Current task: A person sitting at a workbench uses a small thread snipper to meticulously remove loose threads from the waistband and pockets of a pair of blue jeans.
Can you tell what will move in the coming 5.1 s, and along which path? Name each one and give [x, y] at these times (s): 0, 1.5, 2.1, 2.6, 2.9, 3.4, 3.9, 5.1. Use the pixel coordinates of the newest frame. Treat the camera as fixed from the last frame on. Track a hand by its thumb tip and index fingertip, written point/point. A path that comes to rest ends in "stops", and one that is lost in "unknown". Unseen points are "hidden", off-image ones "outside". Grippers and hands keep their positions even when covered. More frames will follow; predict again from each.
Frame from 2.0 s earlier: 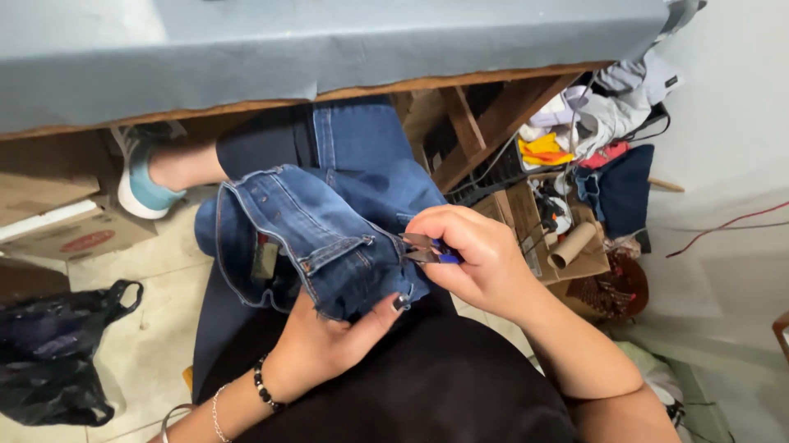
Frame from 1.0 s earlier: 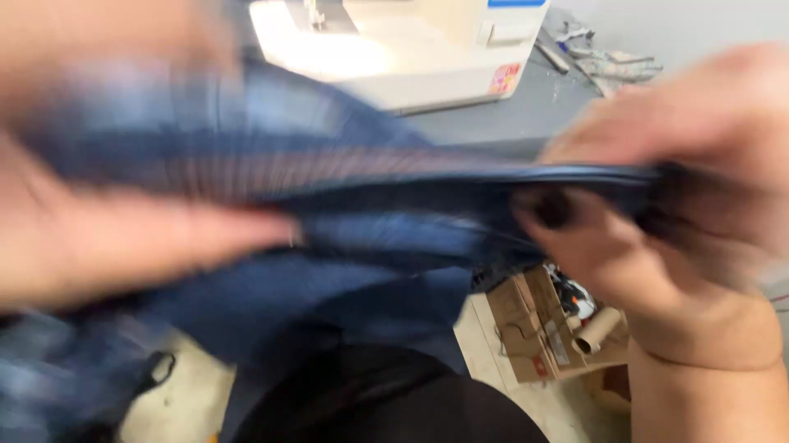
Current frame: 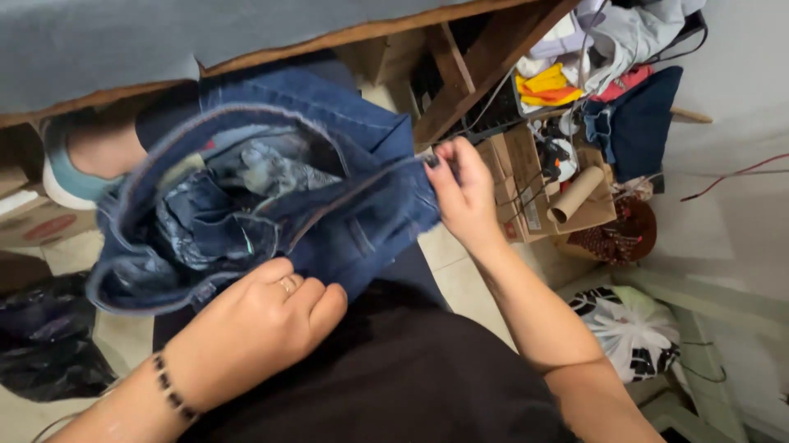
blue jeans: [277, 197] [227, 193] [231, 201] [227, 196] [231, 196] [227, 201] [215, 208] [204, 232]
blue-handled thread snipper: hidden [381, 298] [374, 303] [387, 285] [395, 281] [385, 260] [381, 282] [369, 284]
left hand: [312, 290]/[310, 316] [333, 222]/[314, 244] [345, 245]/[330, 255] [342, 230]/[345, 230] [338, 232]/[343, 232] [348, 241]/[340, 242] [340, 259]/[335, 260] [299, 293]/[303, 312]
right hand: [433, 160]/[438, 169] [368, 291]/[361, 272] [362, 301]/[352, 278] [377, 295]/[365, 261] [369, 275]/[370, 262] [387, 263]/[386, 249] [381, 278]/[377, 277] [370, 284]/[394, 282]

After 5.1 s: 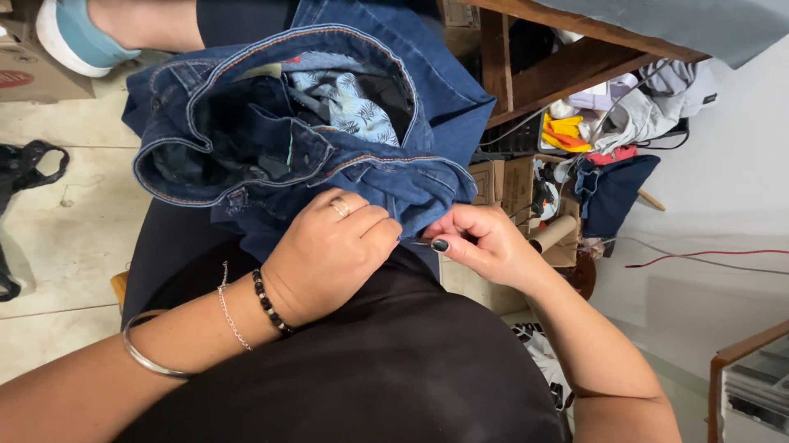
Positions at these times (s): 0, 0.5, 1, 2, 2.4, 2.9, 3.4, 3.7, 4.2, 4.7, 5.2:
blue jeans: [311, 133] [310, 133] [309, 129] [313, 122] [323, 114] [318, 115] stops
blue-handled thread snipper: [432, 242] [425, 243] [460, 229] [416, 229] [435, 219] [439, 227] [461, 207] [428, 243] [424, 241] [414, 235] [412, 235]
left hand: [383, 226]/[378, 246] [380, 227]/[380, 244] [383, 225]/[382, 238] [377, 259]/[325, 267] [383, 232]/[361, 256] [387, 230]/[379, 243] [391, 233]/[393, 247] [391, 238]/[396, 246] [387, 240]/[398, 243] [388, 241]/[398, 243] [387, 241]/[392, 247]
right hand: [439, 242]/[453, 248] [428, 247]/[431, 242] [422, 253]/[423, 198] [393, 226]/[396, 217] [406, 214]/[407, 206] [414, 221]/[415, 217] [439, 198]/[447, 192] [439, 239]/[419, 254] [434, 236]/[419, 266] [424, 233]/[421, 265] [420, 237]/[420, 257]

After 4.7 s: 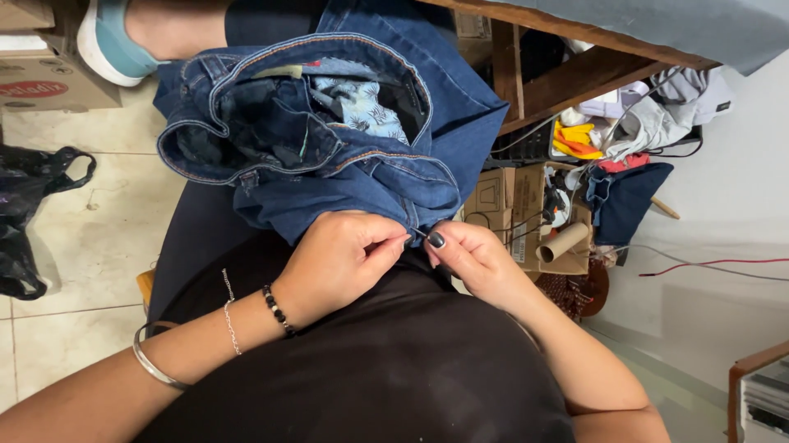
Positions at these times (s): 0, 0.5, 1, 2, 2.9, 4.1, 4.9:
blue-handled thread snipper: [425, 235] [423, 235] [458, 231] [424, 227] [423, 237] [407, 231] [436, 202]
left hand: [400, 241]/[409, 243] [399, 241]/[404, 247] [400, 240]/[397, 247] [383, 234]/[376, 240] [380, 236]/[382, 244] [381, 236]/[385, 246] [375, 222]/[371, 243]
right hand: [434, 233]/[432, 265] [431, 238]/[431, 257] [428, 229]/[435, 216] [417, 222]/[411, 212] [444, 233]/[428, 258] [417, 226]/[413, 258] [417, 203]/[425, 191]

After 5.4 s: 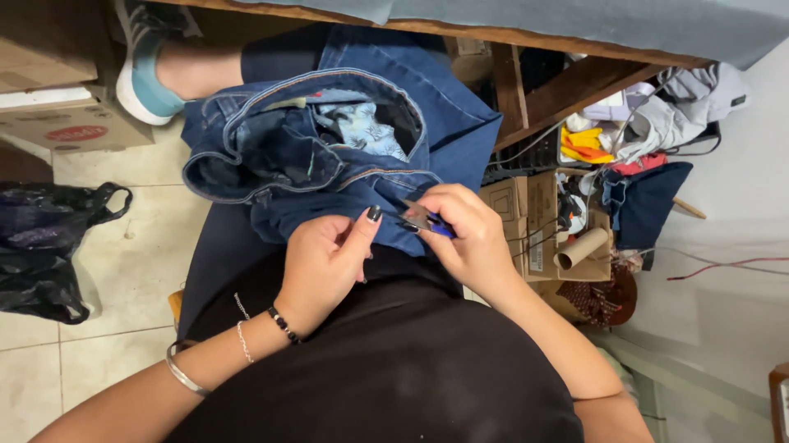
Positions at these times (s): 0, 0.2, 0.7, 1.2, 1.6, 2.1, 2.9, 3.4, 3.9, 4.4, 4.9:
blue jeans: [341, 145] [341, 142] [333, 148] [330, 148] [329, 147] [335, 142] [347, 142] [338, 143] [329, 145] stops
blue-handled thread snipper: [428, 220] [438, 205] [407, 240] [395, 235] [394, 235] [431, 229] [422, 209] [465, 200] [408, 234] [401, 229] [396, 226]
left hand: [373, 216]/[367, 259] [377, 224]/[374, 258] [369, 238]/[370, 266] [367, 243]/[374, 260] [367, 244]/[374, 261] [367, 237]/[371, 262] [370, 219]/[362, 262] [384, 233]/[389, 255] [376, 237]/[384, 249] stops
right hand: [410, 223]/[415, 216] [421, 206]/[427, 199] [421, 239]/[408, 254] [405, 230]/[400, 260] [403, 232]/[405, 260] [403, 234]/[399, 210] [412, 208]/[414, 198] [434, 214]/[441, 186] [419, 226]/[406, 246] [406, 220]/[401, 249] [401, 222]/[408, 252]

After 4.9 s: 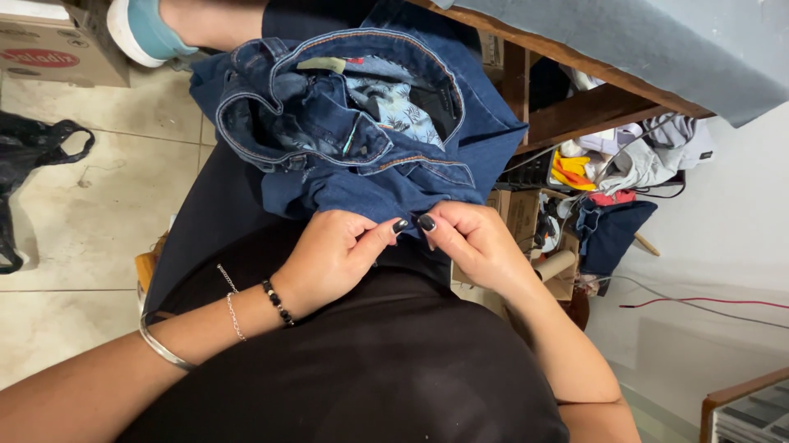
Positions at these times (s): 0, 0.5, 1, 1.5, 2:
blue jeans: [359, 122] [361, 120] [376, 126] [390, 128] [381, 126]
blue-handled thread snipper: [419, 218] [454, 209] [462, 187] [476, 220] [522, 239]
left hand: [393, 225]/[395, 244] [390, 220]/[378, 252] [416, 226]/[400, 269] [393, 207]/[378, 262] [414, 223]/[405, 245]
right hand: [426, 214]/[427, 246] [420, 212]/[430, 195] [437, 186]/[443, 180] [459, 209]/[456, 208] [501, 236]/[484, 225]

